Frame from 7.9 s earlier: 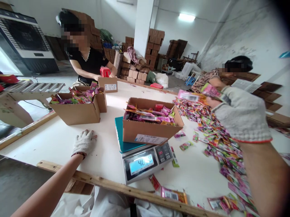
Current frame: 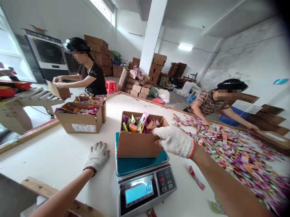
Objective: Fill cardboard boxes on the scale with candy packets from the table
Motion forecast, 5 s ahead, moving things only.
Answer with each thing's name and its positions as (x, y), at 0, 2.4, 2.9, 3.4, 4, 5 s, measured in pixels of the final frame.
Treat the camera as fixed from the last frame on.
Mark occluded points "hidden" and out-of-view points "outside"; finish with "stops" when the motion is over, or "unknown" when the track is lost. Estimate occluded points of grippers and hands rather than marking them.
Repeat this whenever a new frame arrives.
green and red candy packets: hidden hidden (165, 110) (144, 119) hidden hidden

